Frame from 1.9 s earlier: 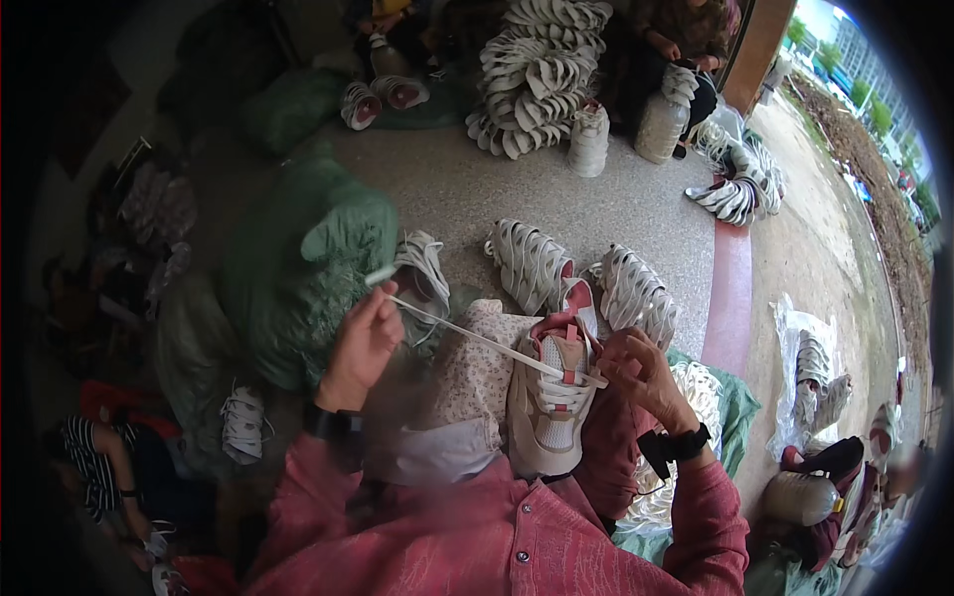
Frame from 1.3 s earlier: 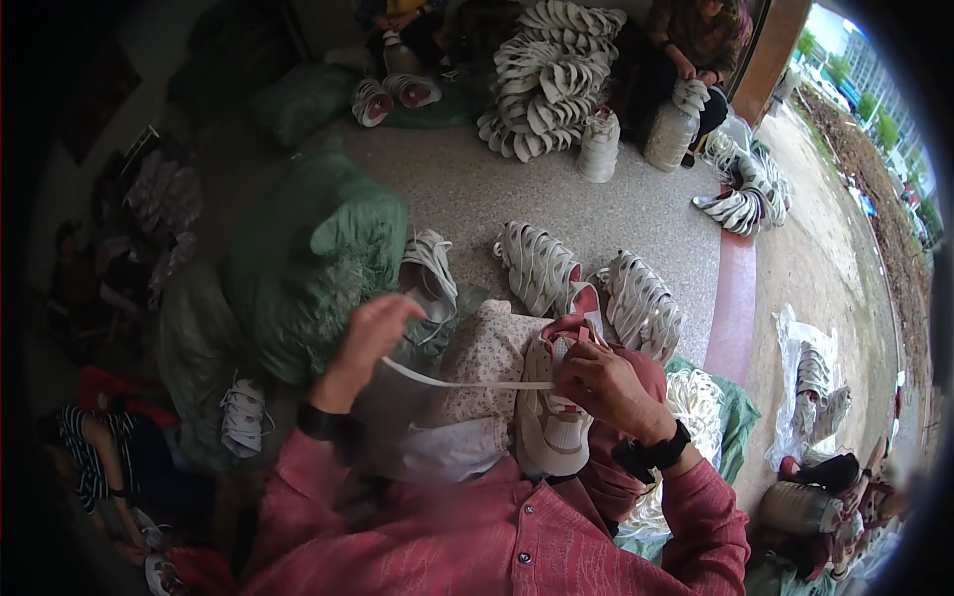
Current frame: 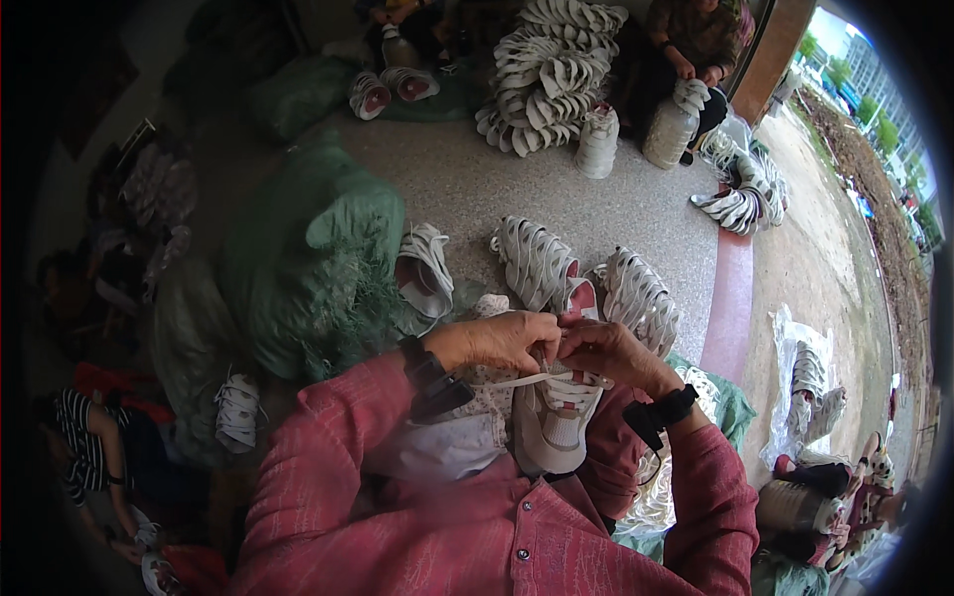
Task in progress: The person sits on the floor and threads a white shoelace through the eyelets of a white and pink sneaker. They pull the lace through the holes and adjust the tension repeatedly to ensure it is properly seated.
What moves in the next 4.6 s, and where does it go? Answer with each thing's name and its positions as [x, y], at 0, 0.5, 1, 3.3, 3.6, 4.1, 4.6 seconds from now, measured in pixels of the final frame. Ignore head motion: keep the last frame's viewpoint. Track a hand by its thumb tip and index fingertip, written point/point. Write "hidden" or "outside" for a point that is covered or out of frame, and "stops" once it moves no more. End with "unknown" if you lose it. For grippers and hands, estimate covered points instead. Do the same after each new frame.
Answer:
white shoelace: [549, 380] [546, 385] [571, 387] [583, 377] [577, 380] stops
left hand: [536, 372]/[547, 359] [535, 378]/[537, 367] [558, 385]/[549, 366] [585, 340]/[585, 338] [590, 367]/[575, 356] [589, 378]/[578, 374] [632, 364]/[620, 363]
right hand: [571, 364]/[564, 359] [555, 377]/[551, 370] [627, 314]/[601, 325] [730, 321]/[713, 310] [729, 318]/[712, 307] [728, 332]/[706, 323] [620, 376]/[610, 395]

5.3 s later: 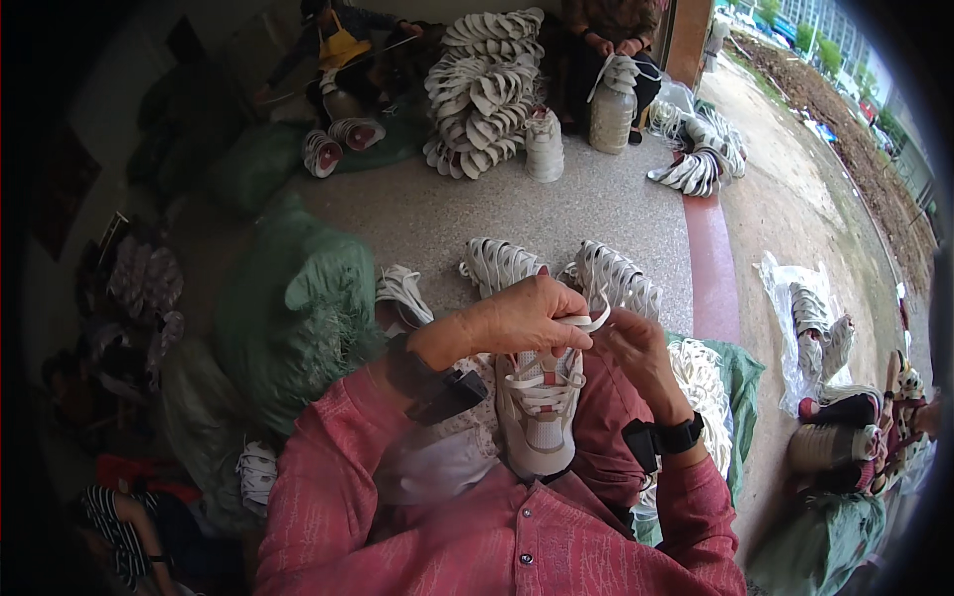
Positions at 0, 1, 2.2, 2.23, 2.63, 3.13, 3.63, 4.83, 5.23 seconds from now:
white shoelace: [549, 380] [545, 369] [561, 368] [562, 368] [574, 360] [573, 360] [575, 371] [559, 387] [556, 386]
left hand: [588, 344]/[582, 343] [412, 350]/[413, 346] [529, 369]/[536, 363] [545, 374]/[552, 368] [553, 369]/[556, 363] [556, 374]/[552, 367] [563, 373]/[545, 366] [557, 365]/[564, 361] [557, 368]/[564, 362]
right hand: [597, 334]/[586, 327] [671, 324]/[652, 326] [654, 314]/[640, 309] [653, 312]/[639, 307] [658, 315]/[643, 307] [656, 319]/[641, 312] [640, 336]/[626, 335] [576, 360]/[582, 363] [573, 360]/[575, 371]

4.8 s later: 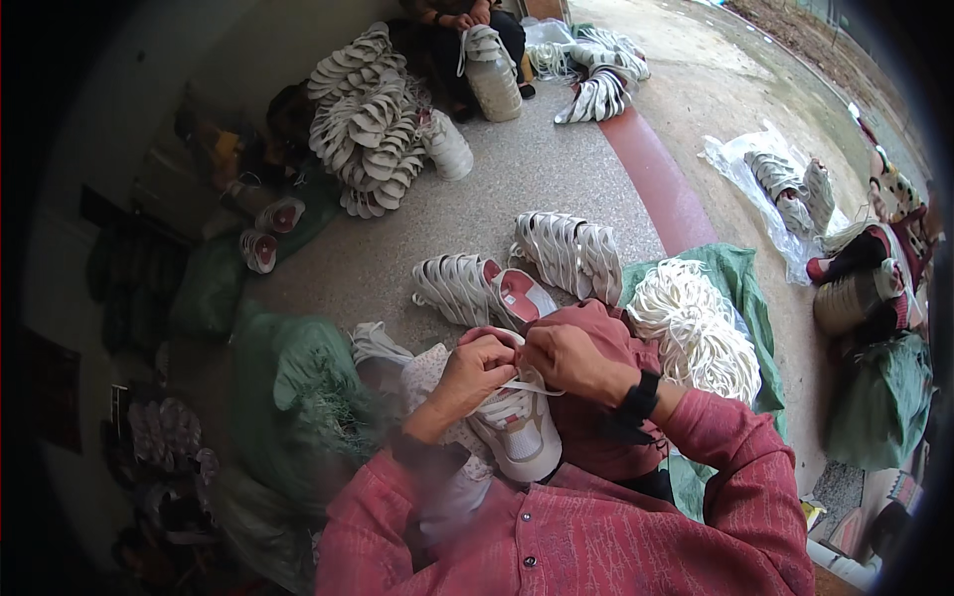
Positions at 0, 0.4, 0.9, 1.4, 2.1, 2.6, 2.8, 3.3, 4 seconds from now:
white shoelace: [522, 387] [520, 388] [521, 387] [516, 380] [499, 392] [490, 388] [487, 388] [482, 390] [447, 395]
left hand: [512, 367]/[518, 360] [512, 370]/[517, 361] [514, 367]/[517, 358] [497, 381]/[501, 367] [434, 379]/[431, 380] [439, 385]/[436, 386] [435, 391]/[431, 392] [438, 419]/[463, 426] [323, 406]/[338, 394]
right hand: [526, 355]/[535, 354] [525, 356]/[533, 364] [530, 352]/[533, 369] [561, 299]/[524, 345] [555, 376]/[530, 365] [532, 357]/[532, 345] [532, 358]/[528, 348] [533, 358]/[520, 345] [485, 371]/[478, 371]

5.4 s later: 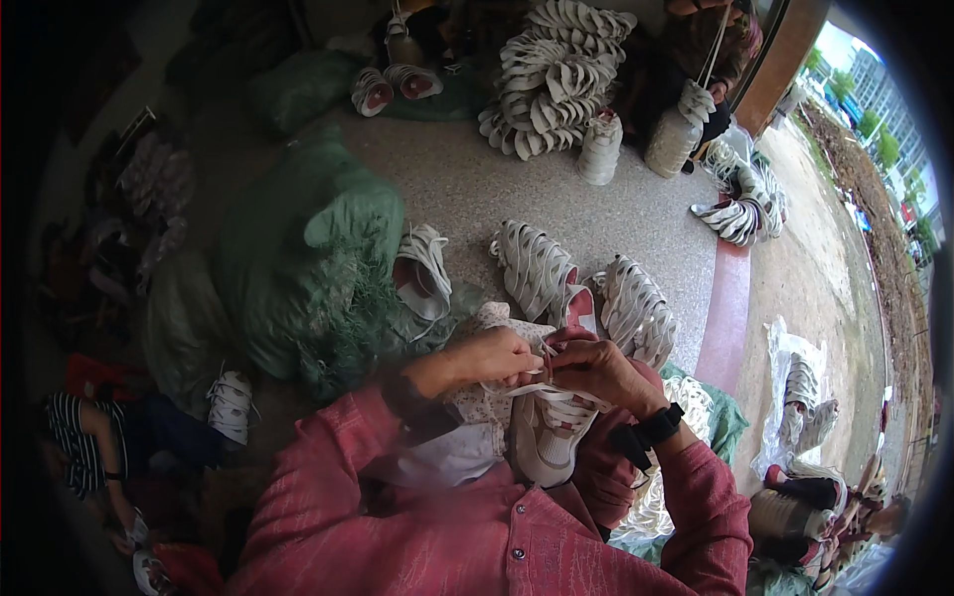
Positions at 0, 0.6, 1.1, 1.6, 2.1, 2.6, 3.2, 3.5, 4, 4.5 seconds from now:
white and pink sneaker upper: [552, 414] [555, 416] [554, 417] [562, 409] [565, 408] [564, 408] [558, 406] [556, 407] [556, 407] [531, 409]
white shoelace: [549, 392] [565, 396] [570, 398] [574, 387] [579, 390] [580, 388] [572, 387] [570, 387] [560, 387] [538, 364]
left hand: [539, 368]/[525, 380] [552, 365]/[543, 357] [544, 388]/[552, 377] [546, 384]/[528, 384] [538, 387]/[535, 378] [546, 376]/[539, 378] [531, 392]/[534, 378] [532, 396]/[539, 377] [509, 391]/[519, 383] [543, 325]/[540, 327]
right hand: [560, 385]/[550, 369] [554, 376]/[553, 369] [547, 370]/[545, 359] [615, 321]/[618, 326] [633, 384]/[626, 373] [614, 405]/[614, 394] [599, 406]/[592, 391] [601, 401]/[597, 388] [606, 402]/[596, 391] [752, 570]/[757, 539]

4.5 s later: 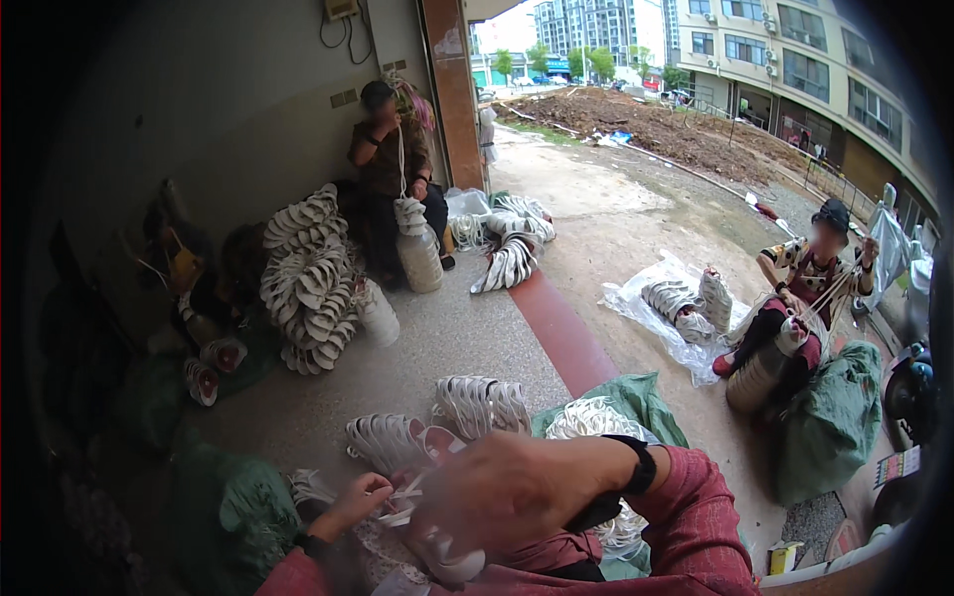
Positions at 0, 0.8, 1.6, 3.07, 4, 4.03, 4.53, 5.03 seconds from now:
left hand: [387, 485]/[391, 487] [416, 478]/[422, 483] [401, 484]/[414, 481] [399, 474]/[416, 474] [399, 474]/[418, 475] [397, 474]/[416, 475] [401, 481]/[418, 472] [405, 478]/[420, 479]
right hand: [466, 549]/[427, 531] [510, 586]/[483, 575] [471, 486]/[456, 471] [470, 475]/[453, 464] stops

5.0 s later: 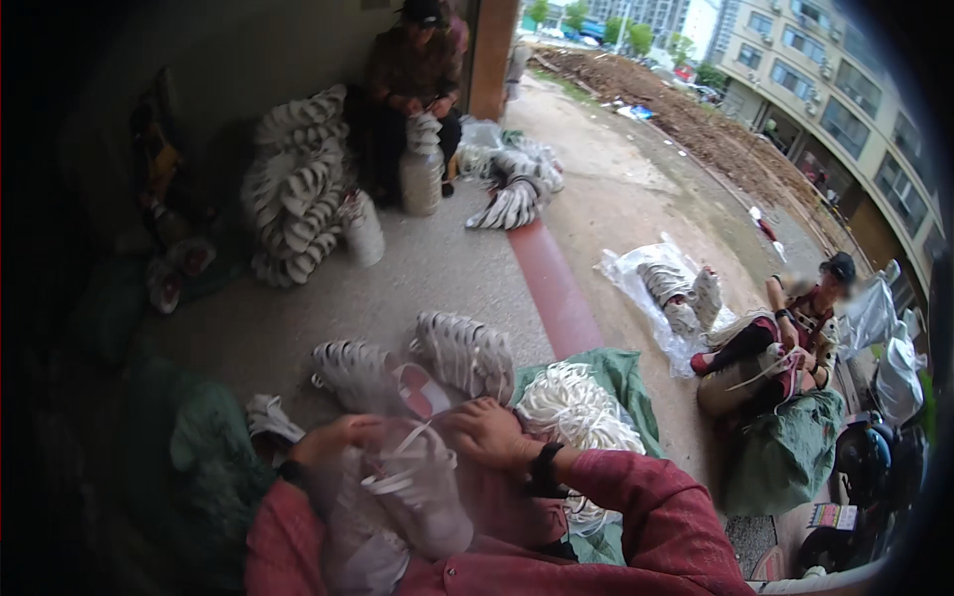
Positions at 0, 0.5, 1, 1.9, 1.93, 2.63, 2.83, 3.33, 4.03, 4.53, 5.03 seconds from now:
white and pink sneaker upper: [417, 486] [420, 486] [308, 518] [339, 526] [340, 527] [260, 497] [296, 510] hidden hidden hidden hidden
white shoelace: [396, 474] [396, 483] [268, 521] [299, 529] [301, 532] [224, 508] [263, 516] hidden hidden hidden hidden
white and pink sneaker upper: [419, 390] [419, 390] [422, 390] [574, 401] [577, 405] [532, 387] [556, 379] [436, 444] [432, 482] [430, 472] [434, 468]
left hand: [393, 428]/[407, 430] [395, 432]/[413, 417] [255, 441]/[281, 438] [281, 459]/[293, 445] [287, 458]/[299, 444] [212, 447]/[217, 426] [257, 444]/[262, 420] [401, 429]/[406, 417] [424, 473]/[410, 431] [421, 471]/[412, 431] [429, 456]/[407, 424]
right hand: [465, 436]/[452, 419] [469, 432]/[460, 417] [441, 430]/[431, 430] [540, 387]/[520, 380] [541, 386]/[521, 379] [576, 334]/[574, 329] [581, 352]/[572, 346] [454, 377]/[453, 389] [426, 435]/[421, 420] [426, 440]/[425, 418] [426, 421]/[405, 417]

